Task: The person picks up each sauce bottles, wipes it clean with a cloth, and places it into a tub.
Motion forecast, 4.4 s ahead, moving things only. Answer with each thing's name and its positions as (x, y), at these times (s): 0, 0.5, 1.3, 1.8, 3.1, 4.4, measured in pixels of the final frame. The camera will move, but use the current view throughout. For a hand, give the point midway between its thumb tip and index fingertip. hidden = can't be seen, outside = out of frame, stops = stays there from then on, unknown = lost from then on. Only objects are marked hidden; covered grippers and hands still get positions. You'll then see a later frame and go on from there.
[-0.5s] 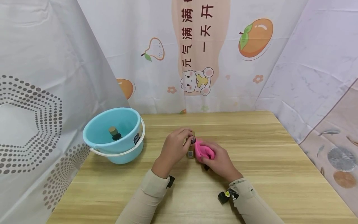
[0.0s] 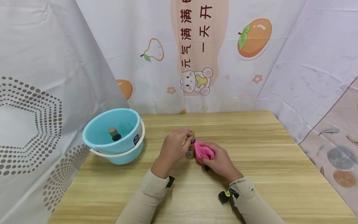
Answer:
pink cloth: (203, 152) (203, 150) (203, 145) (202, 150) stops

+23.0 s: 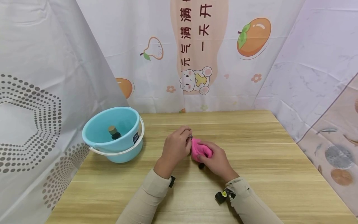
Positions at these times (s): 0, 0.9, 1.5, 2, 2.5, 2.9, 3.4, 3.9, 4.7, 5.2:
pink cloth: (200, 150) (201, 143) (201, 145) (200, 148) (200, 150) (200, 150) (200, 146) (202, 141) (200, 146) (200, 149)

